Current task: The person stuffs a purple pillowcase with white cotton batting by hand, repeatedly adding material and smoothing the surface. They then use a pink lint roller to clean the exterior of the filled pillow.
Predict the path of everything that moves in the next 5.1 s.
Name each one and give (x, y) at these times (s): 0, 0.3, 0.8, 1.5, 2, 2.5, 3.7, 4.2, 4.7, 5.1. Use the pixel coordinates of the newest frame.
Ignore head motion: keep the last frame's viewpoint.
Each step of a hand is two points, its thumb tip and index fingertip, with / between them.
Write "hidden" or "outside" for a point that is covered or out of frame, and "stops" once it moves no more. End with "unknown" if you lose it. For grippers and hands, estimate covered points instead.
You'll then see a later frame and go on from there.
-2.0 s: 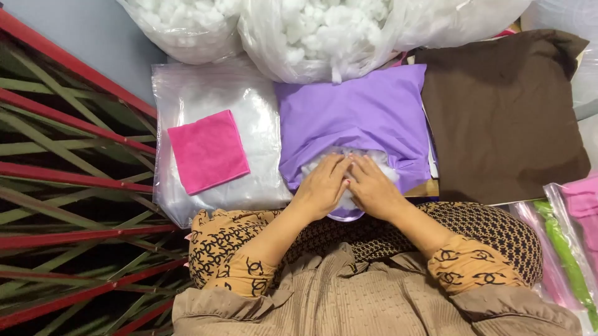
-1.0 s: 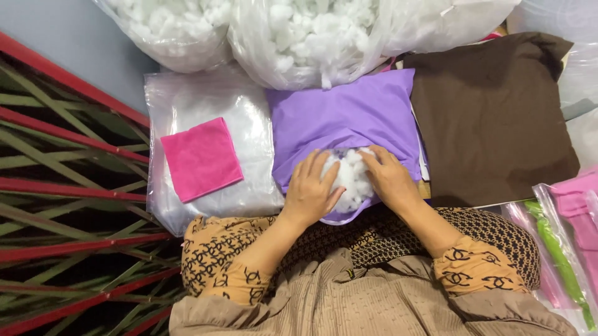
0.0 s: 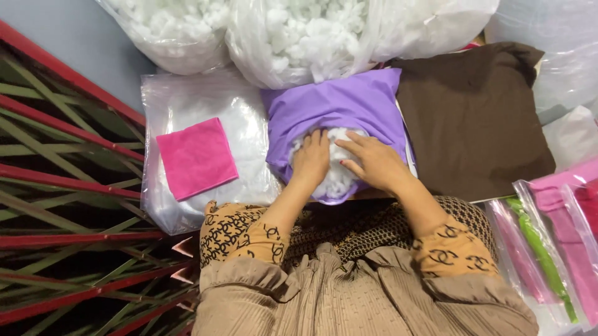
white cotton batting: (335, 164) (335, 166) (332, 170) (337, 170) (336, 172) (338, 171) (337, 168) (328, 178) (332, 173) (331, 162)
left hand: (324, 153)/(324, 132) (324, 179)/(321, 153) (316, 177)/(316, 166) (340, 168)/(342, 160) (331, 170)/(329, 158) (334, 176)/(329, 154) (316, 184)/(319, 175) (317, 186)/(322, 159) (292, 173)/(287, 160) (288, 164)/(289, 153)
right hand: (343, 162)/(337, 143) (351, 164)/(344, 138) (328, 173)/(321, 162) (352, 174)/(348, 163) (339, 172)/(339, 167) (347, 163)/(352, 156) (335, 179)/(333, 179) (334, 173)/(332, 156) (371, 156)/(366, 146) (362, 165)/(354, 149)

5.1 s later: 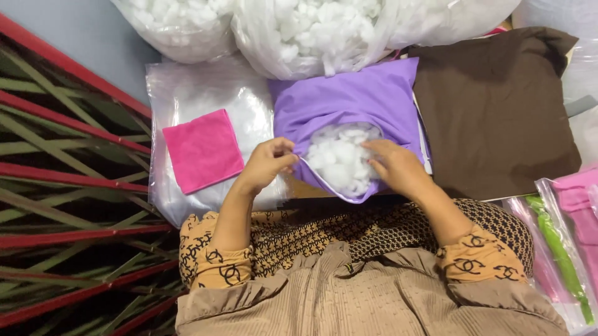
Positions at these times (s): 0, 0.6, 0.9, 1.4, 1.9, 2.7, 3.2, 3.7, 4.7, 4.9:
white cotton batting: (340, 161) (357, 166) (351, 159) (338, 175) (338, 174) (333, 168) (331, 165) (341, 168) (313, 162) (313, 162)
left hand: (296, 162)/(297, 151) (347, 173)/(349, 160) (350, 177)/(356, 158) (329, 171)/(332, 167) (325, 169)/(331, 161) (325, 187)/(326, 166) (321, 180)/(322, 166) (333, 181)/(327, 142) (387, 161)/(390, 156) (386, 157)/(386, 153)
right hand: (373, 163)/(365, 147) (392, 169)/(388, 155) (418, 153)/(416, 146) (348, 173)/(339, 154) (350, 173)/(347, 160) (325, 196)/(318, 165) (330, 178)/(327, 166) (349, 178)/(344, 149) (410, 156)/(409, 149) (404, 156)/(403, 147)

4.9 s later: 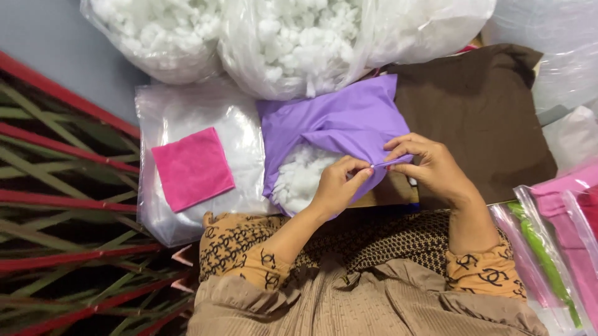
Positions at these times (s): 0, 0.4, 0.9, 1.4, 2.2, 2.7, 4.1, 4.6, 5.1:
purple pillowcase: (335, 136) (330, 140) (342, 137) (337, 132) (332, 144) (318, 153) (338, 140) stops
white cotton batting: (301, 177) (301, 177) (346, 169) (331, 139) (350, 163) (312, 172) hidden hidden hidden
left hand: (370, 171)/(371, 167) (363, 168)/(366, 167) (299, 192)/(289, 179) (262, 148)/(261, 150) (273, 143)/(273, 144) (235, 134)/(235, 137) (267, 191)/(266, 190) (330, 176)/(324, 156) (334, 144)/(327, 120)
right hand: (387, 170)/(386, 162) (380, 168)/(380, 160) (426, 115)/(427, 114) (430, 113)/(430, 115) (316, 173)/(308, 169) (374, 198)/(354, 157) (408, 180)/(405, 181) (341, 175)/(345, 156) (337, 138)/(345, 117)

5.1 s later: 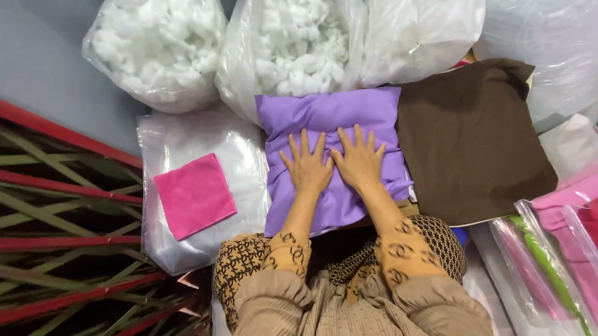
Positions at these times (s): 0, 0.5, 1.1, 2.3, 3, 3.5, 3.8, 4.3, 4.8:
purple pillowcase: (335, 157) (331, 155) (334, 150) (359, 160) (374, 148) (339, 150) (339, 155) (340, 150) (339, 149)
left hand: (331, 158)/(323, 135) (327, 147)/(315, 130) (326, 188)/(322, 178) (270, 169)/(272, 152) (206, 108)/(198, 98) (276, 220)/(280, 214) (322, 188)/(315, 176) (332, 144)/(323, 133) (337, 129)/(329, 108)
right hand: (333, 152)/(340, 131) (338, 139)/(346, 125) (342, 186)/(347, 175) (472, 138)/(470, 141) (569, 94)/(561, 78) (415, 184)/(409, 178) (365, 182)/(361, 168) (350, 141)/(357, 126) (344, 121)/(353, 101)

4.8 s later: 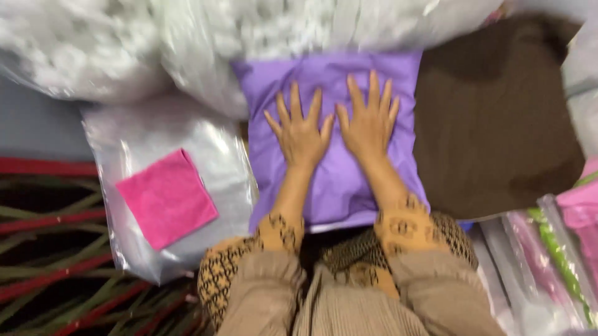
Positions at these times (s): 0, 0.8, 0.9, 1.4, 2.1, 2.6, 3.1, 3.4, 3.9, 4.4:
purple pillowcase: (333, 142) (333, 142) (333, 145) (335, 144) (332, 140) (330, 149) (329, 156) (329, 163) (328, 152) (333, 157)
left hand: (331, 117)/(319, 92) (315, 154)/(300, 132) (316, 159)/(296, 137) (327, 154)/(312, 134) (324, 113)/(291, 87) (319, 163)/(298, 142) (318, 180)/(298, 154) (333, 205)/(311, 174) (315, 224)/(324, 206) (337, 252)/(328, 205)
right hand: (338, 106)/(350, 81) (330, 158)/(340, 131) (337, 160)/(351, 133) (334, 154)/(341, 130) (336, 104)/(349, 73) (334, 159)/(345, 133) (334, 176)/(347, 147) (336, 201)/(340, 168) (338, 243)/(337, 198) (377, 197)/(364, 182)

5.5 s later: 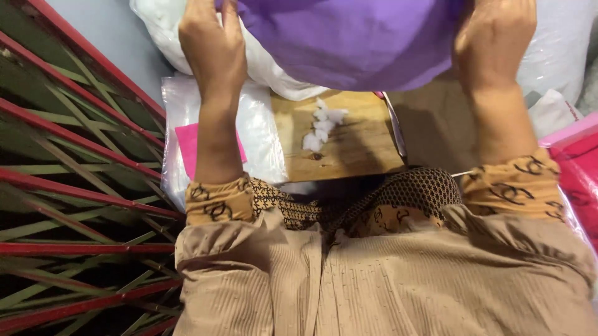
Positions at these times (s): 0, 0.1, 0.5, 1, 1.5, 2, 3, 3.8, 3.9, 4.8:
purple pillowcase: (350, 37) (353, 49) (343, 112) (340, 136) (340, 127) (339, 126) (351, 109) (325, 44) (318, 33) (341, 101)
white cotton batting: hidden hidden hidden hidden hidden hidden hidden hidden outside (344, 88)
left hand: outside/(227, 3) (224, 13)/(227, 11) (235, 28)/(238, 24) (325, 136)/(313, 120) (330, 122)/(320, 107) (329, 111)/(319, 98) (285, 98)/(285, 91) outside (201, 38)/(194, 14) (343, 134)/(332, 80)
right hand: (481, 10)/(482, 15) (492, 31)/(494, 18) (424, 25)/(421, 21) (336, 125)/(349, 110) (335, 114)/(343, 97) (336, 106)/(343, 94) (424, 80)/(430, 71) outside outside (402, 75)/(403, 77)

